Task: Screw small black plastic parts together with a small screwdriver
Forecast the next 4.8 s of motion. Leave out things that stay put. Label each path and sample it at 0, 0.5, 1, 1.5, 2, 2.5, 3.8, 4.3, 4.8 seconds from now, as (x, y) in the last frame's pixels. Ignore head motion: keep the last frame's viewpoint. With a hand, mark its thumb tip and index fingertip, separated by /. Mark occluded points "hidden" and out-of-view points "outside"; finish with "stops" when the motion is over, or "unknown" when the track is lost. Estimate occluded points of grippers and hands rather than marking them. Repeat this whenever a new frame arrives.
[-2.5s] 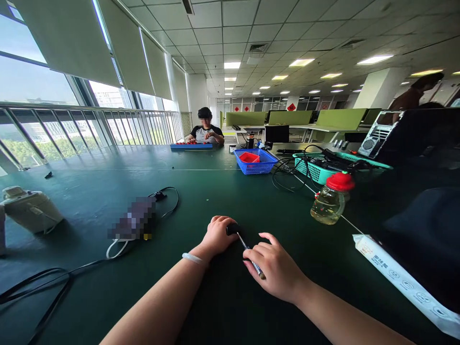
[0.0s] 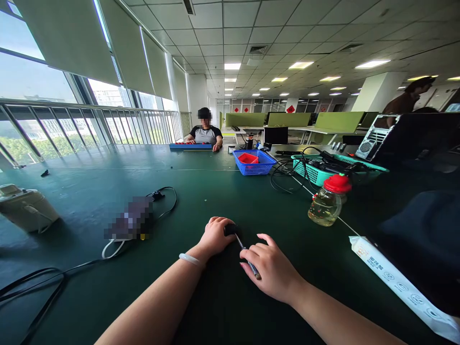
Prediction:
small silver screwdriver: (248, 257) (247, 257) (248, 257) (248, 256) (248, 255) (248, 256) (251, 250) (255, 243) (259, 238)
right hand: (245, 260)/(242, 263) (245, 260)/(242, 263) (245, 259)/(242, 263) (246, 257)/(243, 262) (246, 257)/(243, 262) (247, 256)/(244, 262) (248, 254)/(244, 255) (250, 245)/(248, 250) (253, 238)/(253, 244)

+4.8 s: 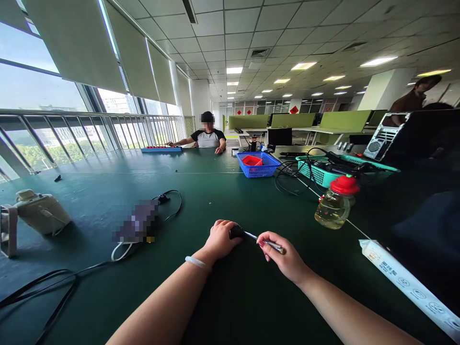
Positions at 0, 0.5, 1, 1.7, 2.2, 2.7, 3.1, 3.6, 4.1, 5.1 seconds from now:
small silver screwdriver: (265, 241) (256, 260) (255, 258) (255, 258) (254, 257) (254, 258) (255, 258) (256, 253) (256, 251) (260, 247)
right hand: (259, 241)/(258, 247) (252, 264)/(247, 265) (253, 261)/(248, 265) (253, 259)/(247, 263) (253, 260)/(247, 264) (258, 261)/(245, 263) (256, 260)/(246, 263) (257, 256)/(247, 259) (257, 254)/(248, 257) (258, 249)/(250, 251)

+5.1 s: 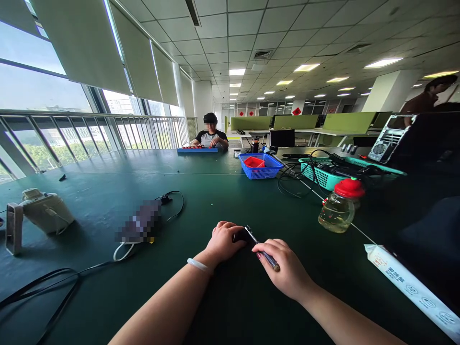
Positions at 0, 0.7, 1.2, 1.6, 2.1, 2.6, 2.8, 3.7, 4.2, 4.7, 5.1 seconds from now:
small silver screwdriver: (262, 249) (267, 242) (273, 240) (278, 236) (276, 238) (279, 240) (278, 240) (270, 259) (276, 239) (275, 250) (280, 242)
small black plastic part: (242, 236) (245, 237) (248, 243) stops
left hand: (244, 243)/(245, 229) (245, 244)/(245, 232) (251, 255)/(252, 242) (251, 256)/(254, 238) stops
right hand: (261, 252)/(252, 253) (263, 245)/(256, 239) (268, 237)/(263, 241) (277, 229)/(270, 237) (275, 229)/(269, 239) (275, 232)/(271, 242) (274, 235)/(270, 243) (266, 256)/(262, 262) (272, 233)/(269, 241) (270, 246)/(268, 254) (275, 234)/(272, 245)

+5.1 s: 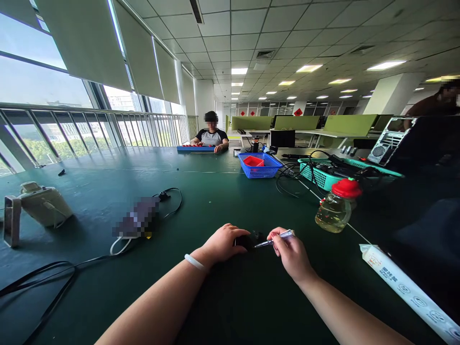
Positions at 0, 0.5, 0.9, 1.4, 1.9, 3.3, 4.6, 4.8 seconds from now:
small silver screwdriver: (275, 240) (262, 250) (259, 247) (268, 245) (267, 241) (284, 228) (281, 232) (280, 233)
left hand: (246, 252)/(250, 234) (250, 253)/(251, 235) (250, 253)/(251, 235) (247, 253)/(250, 234) (248, 249)/(253, 232) (246, 235)/(247, 222) (255, 255)/(257, 232) (257, 257)/(259, 235)
right hand: (270, 232)/(268, 242) (257, 248)/(254, 254) (255, 244)/(253, 252) (263, 242)/(259, 245) (259, 236)/(257, 244) (283, 220)/(281, 227) unknown

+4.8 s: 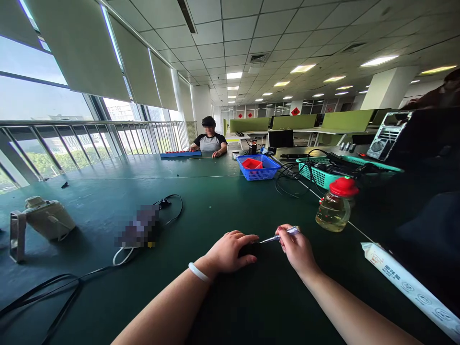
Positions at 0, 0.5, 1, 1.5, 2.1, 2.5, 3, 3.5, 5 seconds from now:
small black plastic part: (249, 249) (247, 251) (247, 252) (240, 252) (150, 279) (119, 276) (122, 283) stops
left hand: (257, 261)/(259, 238) (258, 264)/(258, 246) (253, 264)/(259, 251) (249, 259)/(251, 254) (161, 285)/(165, 279) (128, 259)/(131, 250) (116, 263)/(119, 250) unknown

